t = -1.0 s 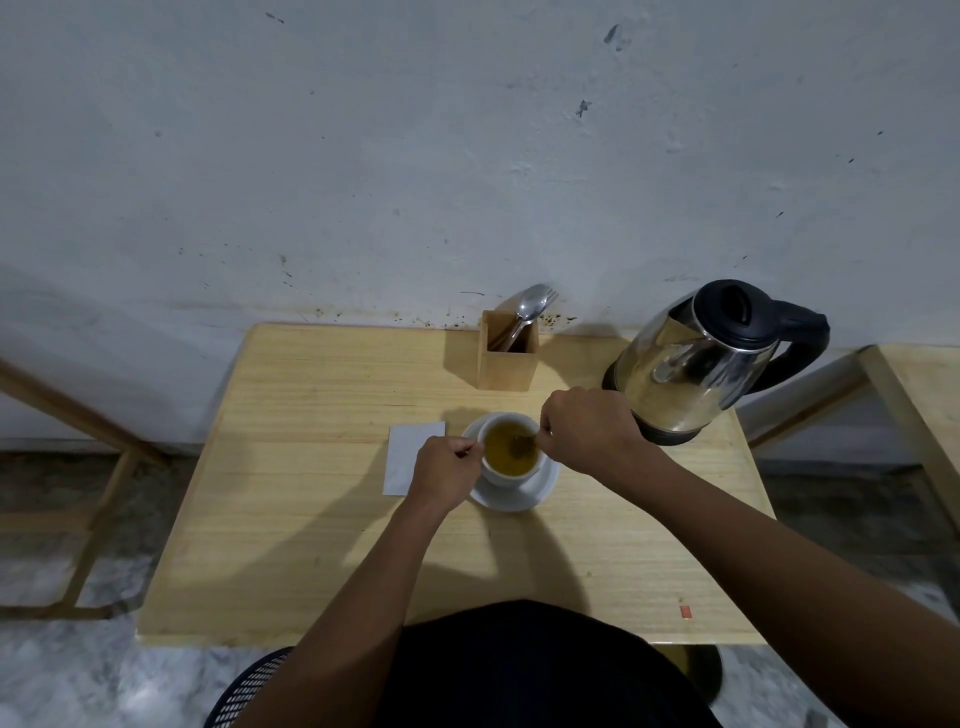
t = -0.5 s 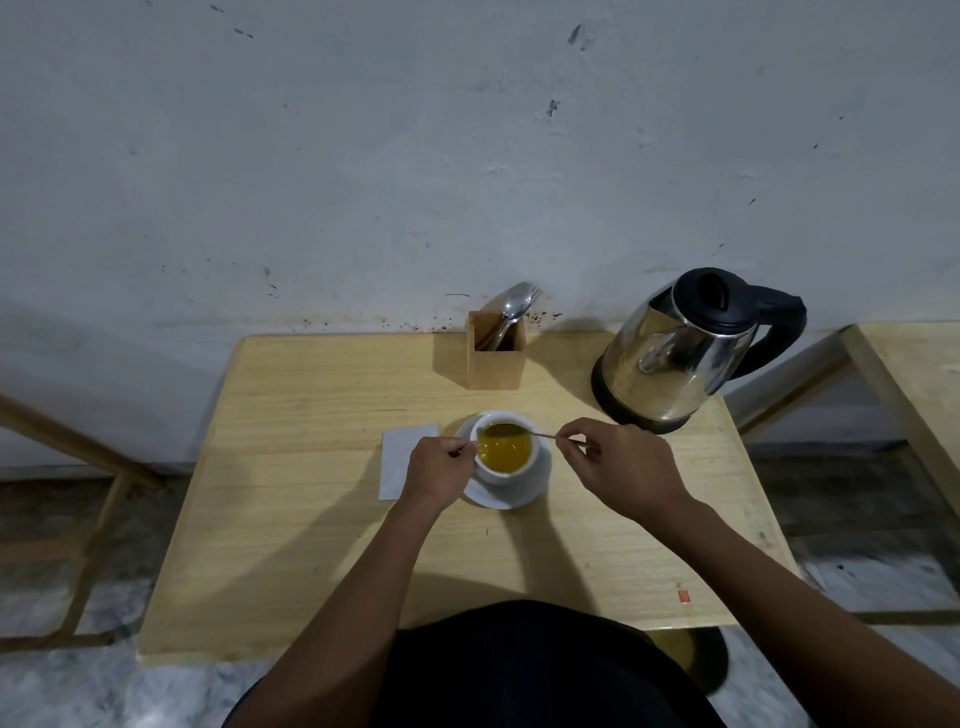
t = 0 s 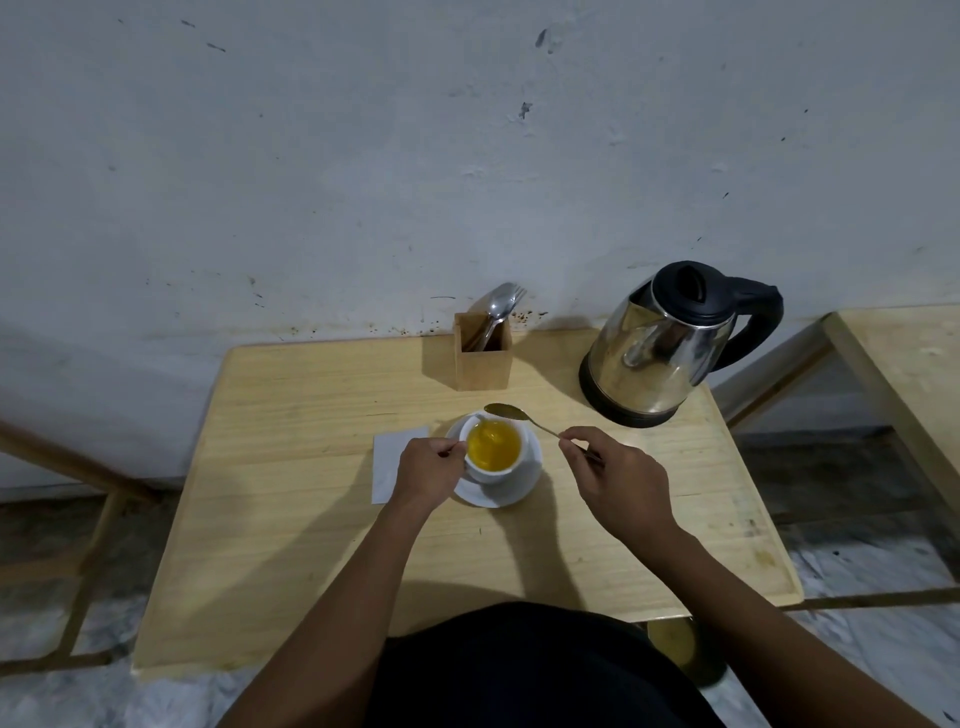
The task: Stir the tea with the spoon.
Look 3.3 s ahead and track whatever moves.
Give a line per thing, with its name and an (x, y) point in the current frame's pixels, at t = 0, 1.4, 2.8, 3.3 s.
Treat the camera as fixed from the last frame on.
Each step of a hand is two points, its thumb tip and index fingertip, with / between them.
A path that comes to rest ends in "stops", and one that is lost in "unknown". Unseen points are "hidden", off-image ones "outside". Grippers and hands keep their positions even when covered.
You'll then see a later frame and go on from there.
metal teaspoon: (543, 428) (588, 434) (564, 450) (566, 450)
right hand: (566, 445)/(563, 440) (607, 469)/(602, 448) (570, 478)/(574, 472) (568, 461)/(572, 451)

